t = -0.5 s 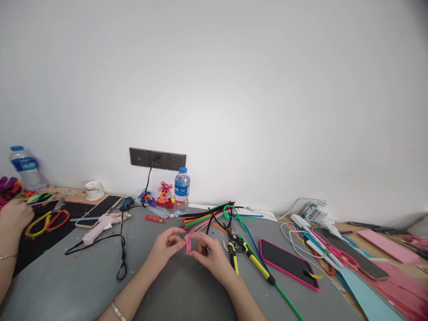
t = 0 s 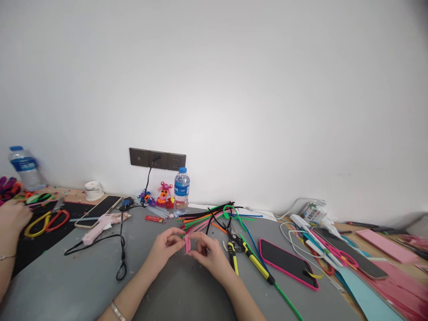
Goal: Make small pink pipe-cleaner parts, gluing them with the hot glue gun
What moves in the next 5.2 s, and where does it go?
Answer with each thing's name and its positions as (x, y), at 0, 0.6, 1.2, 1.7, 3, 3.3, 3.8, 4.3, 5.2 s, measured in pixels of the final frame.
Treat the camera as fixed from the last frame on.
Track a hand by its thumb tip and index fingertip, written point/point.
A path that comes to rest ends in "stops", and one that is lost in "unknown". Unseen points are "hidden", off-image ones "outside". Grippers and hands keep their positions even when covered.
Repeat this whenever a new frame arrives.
right hand: (188, 253)/(186, 240) (187, 253)/(186, 239) (187, 253)/(186, 239) (188, 251)/(187, 238) (193, 247)/(188, 231) (194, 247)/(189, 231) (191, 250)/(185, 238) (190, 249)/(186, 243) (193, 243)/(191, 243)

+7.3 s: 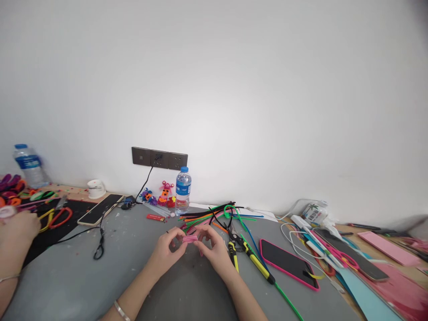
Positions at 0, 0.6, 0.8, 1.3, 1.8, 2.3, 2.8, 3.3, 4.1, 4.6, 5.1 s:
short pink pipe-cleaner piece: (201, 253) (201, 253) (201, 253) (201, 253) (199, 250) (204, 240) (206, 232) (201, 233) (195, 234) (194, 239) (197, 232)
right hand: (195, 240)/(194, 231) (194, 241)/(193, 241) (193, 241)/(193, 241) (198, 239)/(200, 220) (200, 248)/(194, 245) (204, 241)/(197, 240) (203, 230)/(200, 231) (206, 228)/(206, 231) (201, 235)/(201, 235) (195, 239)/(197, 241) (199, 234)/(199, 236)

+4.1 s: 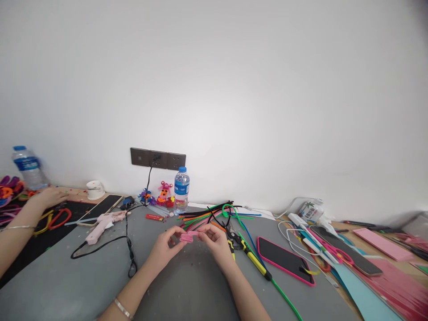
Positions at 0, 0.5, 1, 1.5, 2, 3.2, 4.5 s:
folded pink pipe-cleaner bundle: (187, 238) (187, 240) (186, 238) (186, 237) (190, 244) stops
short pink pipe-cleaner piece: (193, 233) (192, 237) (196, 231) (197, 230) (198, 241) (194, 246) (193, 244)
left hand: (185, 240)/(187, 236) (186, 242)/(188, 238) (184, 241)/(187, 238) (184, 240)/(187, 236) (189, 245)/(190, 244) stops
right hand: (199, 233)/(199, 233) (194, 237)/(196, 240) (197, 233)/(197, 235) (203, 228)/(198, 228) (198, 233)/(200, 239) (194, 241)/(195, 244) (191, 244)/(192, 245)

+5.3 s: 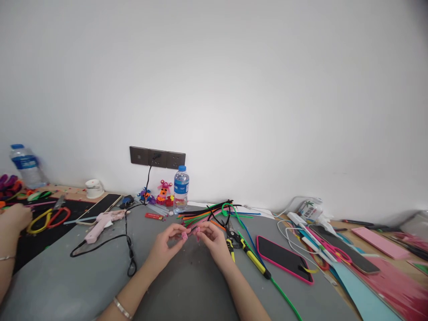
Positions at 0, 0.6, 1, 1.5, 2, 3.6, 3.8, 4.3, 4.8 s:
short pink pipe-cleaner piece: (197, 231) (194, 236) (193, 241) stops
pink hot glue gun: (102, 222) (102, 222) (102, 222) (102, 222) (102, 222) (180, 200) (209, 209) (231, 223) (210, 238)
right hand: (197, 232)/(197, 229) (193, 237)/(190, 237) (197, 240)/(189, 242) (206, 229)/(196, 224) (106, 260)/(86, 254) (187, 224)/(177, 211) (208, 239)/(202, 225) (224, 235)/(223, 243) (205, 247)/(197, 249)

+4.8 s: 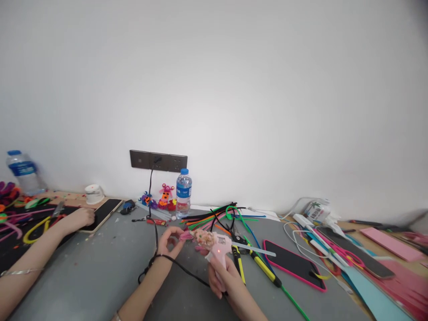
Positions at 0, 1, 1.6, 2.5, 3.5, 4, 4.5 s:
right hand: (212, 255)/(203, 256) (206, 258)/(202, 265) (207, 257)/(205, 267) (208, 254)/(209, 267) (212, 252)/(203, 252) (212, 252)/(205, 255) (210, 255)/(202, 261)

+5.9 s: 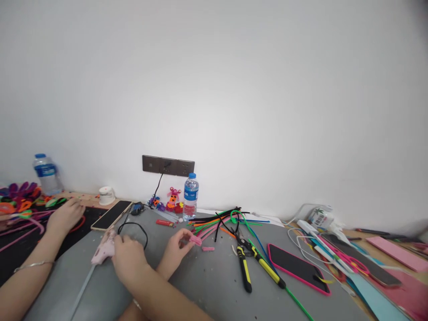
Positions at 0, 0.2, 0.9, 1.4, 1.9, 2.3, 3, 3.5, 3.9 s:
folded pink pipe-cleaner bundle: (195, 240) (194, 239) (194, 238) (194, 236) (194, 239) (198, 243) (198, 243) (199, 244) (205, 257)
short pink pipe-cleaner piece: (208, 249) (208, 249) (208, 249) (206, 247) (209, 241) (214, 233) (209, 237) (209, 237) (202, 243)
pink hot glue gun: (106, 247) (107, 245) (125, 242) stops
left hand: (117, 211)/(123, 206) (163, 226)/(165, 221) (193, 239)/(191, 237) (194, 239)/(193, 238) (196, 241)/(194, 239) (199, 243)/(196, 240) (200, 243)/(195, 238) (200, 244)/(195, 236) (204, 254)/(205, 238)
right hand: (113, 258)/(114, 240) (117, 253)/(117, 236) (129, 259)/(131, 249) (210, 242)/(207, 244) (209, 241)/(209, 245) (213, 231)/(213, 238) (209, 235)/(209, 242) (208, 236)/(210, 242) (204, 243)/(204, 244)

